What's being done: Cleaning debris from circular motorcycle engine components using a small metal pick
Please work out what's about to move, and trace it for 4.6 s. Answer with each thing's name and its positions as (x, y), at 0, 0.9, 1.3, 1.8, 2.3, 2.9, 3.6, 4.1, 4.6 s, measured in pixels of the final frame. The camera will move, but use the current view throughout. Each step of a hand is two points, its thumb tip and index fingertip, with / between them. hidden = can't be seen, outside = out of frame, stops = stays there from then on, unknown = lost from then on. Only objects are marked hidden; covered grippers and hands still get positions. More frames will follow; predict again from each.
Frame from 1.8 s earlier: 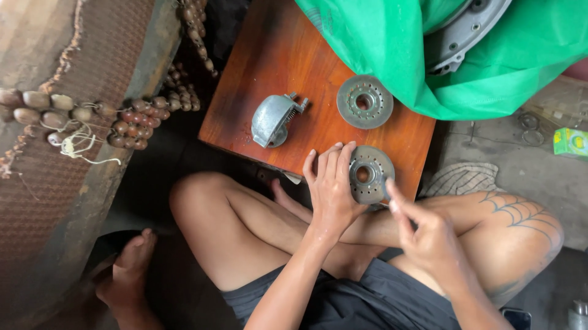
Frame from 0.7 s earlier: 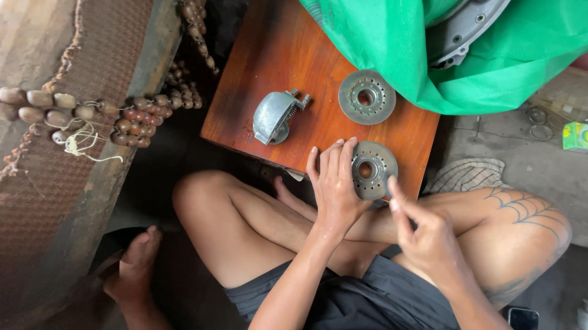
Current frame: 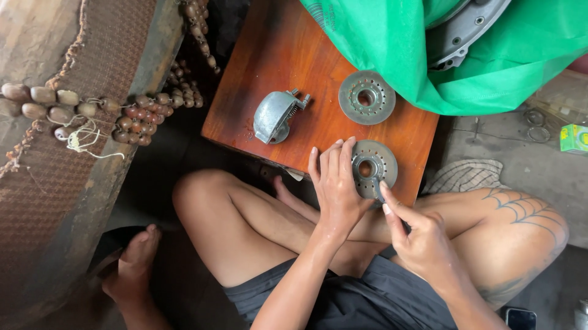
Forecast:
thin dark cleaning tool: (381, 195) (394, 190) (386, 188) (382, 184) (379, 183) (381, 185) (382, 186) (390, 179) (390, 177)
left hand: (373, 192)/(352, 139) (364, 193)/(347, 144) (363, 190)/(345, 144) (364, 191)/(347, 144) (368, 188)/(346, 144) (370, 178)/(342, 155) (370, 185)/(339, 158) (396, 258)/(394, 237) (404, 295)/(403, 270)
right hand: (391, 209)/(383, 185) (397, 207)/(391, 182) (395, 204)/(389, 180) (394, 205)/(384, 183) (390, 202)/(379, 174) (393, 200)/(380, 172) (395, 205)/(381, 177) (397, 195)/(395, 170) (395, 197)/(393, 171)

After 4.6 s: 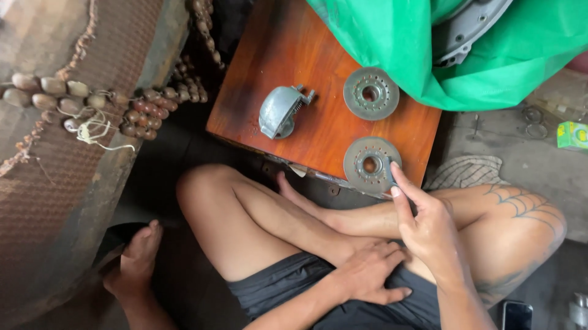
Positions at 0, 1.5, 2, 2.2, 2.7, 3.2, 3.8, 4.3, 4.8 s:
thin dark cleaning tool: (391, 178) (394, 180) (391, 181) (386, 183) (381, 185) (380, 178) (381, 177) (406, 158) (387, 173)
left hand: (403, 296)/(403, 271) (391, 280)/(391, 270) (405, 248)/(409, 222) (393, 246)/(386, 221) (396, 193)/(358, 138) (376, 173)/(350, 137) (378, 175)/(351, 138) stops
right hand: (396, 198)/(395, 172) (399, 198)/(397, 172) (397, 199)/(395, 172) (393, 199)/(389, 175) (391, 200)/(383, 178) (392, 194)/(380, 170) (392, 197)/(382, 171) (410, 177)/(404, 149) (399, 188)/(390, 165)

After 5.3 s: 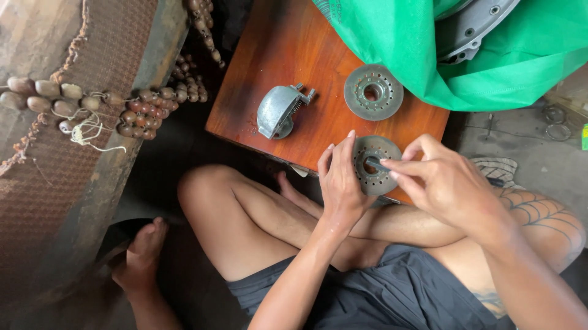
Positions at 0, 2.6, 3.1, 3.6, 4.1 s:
thin dark cleaning tool: (383, 168) (401, 174) (392, 170) (394, 168) (390, 176)
left hand: (381, 175)/(353, 133) (355, 228)/(333, 172) (385, 194)/(362, 141) (383, 189)/(358, 145) (387, 190)/(359, 147)
right hand: (402, 181)/(387, 167) (412, 188)/(401, 174) (403, 185)/(391, 172) (401, 185)/(391, 174) (400, 190)/(390, 180)

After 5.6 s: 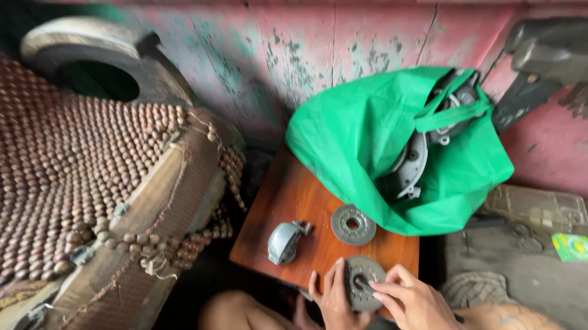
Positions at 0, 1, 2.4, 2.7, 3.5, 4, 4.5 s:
thin dark cleaning tool: (371, 290) (370, 282) (368, 282) (370, 272) (367, 280) (364, 285) (369, 277)
left hand: (377, 298)/(342, 262) (369, 297)/(339, 258) (367, 286)/(336, 257) (364, 303)/(330, 263) (363, 305)/(335, 266) (364, 301)/(333, 264) (369, 288)/(334, 256)
right hand: (383, 295)/(376, 288) (380, 292)/(372, 282) (375, 291)/(369, 285) (378, 281)/(372, 272) (375, 290)/(368, 280) stops

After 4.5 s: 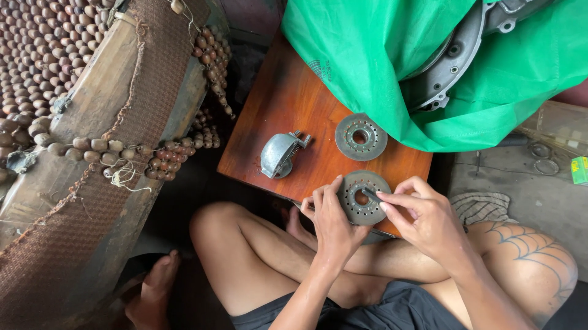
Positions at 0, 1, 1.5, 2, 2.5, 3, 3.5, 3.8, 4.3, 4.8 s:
thin dark cleaning tool: (379, 199) (370, 206) (377, 198) (379, 198) (381, 187) (374, 210) (373, 209) (378, 203) (373, 209) (375, 204)
right hand: (382, 211)/(374, 202) (380, 210)/(372, 201) (382, 209)/(374, 201) (383, 210)/(375, 202) (386, 197)/(380, 188) (384, 215)/(376, 205) stops

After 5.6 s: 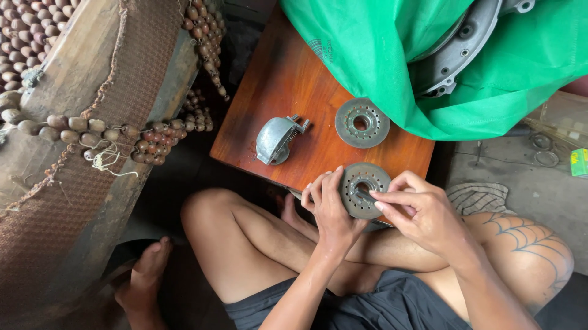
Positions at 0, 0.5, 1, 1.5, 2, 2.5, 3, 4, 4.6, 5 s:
right hand: (383, 203)/(372, 195) (375, 205)/(364, 197) (376, 210)/(365, 202) (375, 208)/(364, 203) (377, 209)/(364, 204) (377, 209)/(365, 201) (376, 215)/(364, 207) (391, 216)/(379, 204) (393, 216)/(381, 205) (388, 211)/(378, 200)

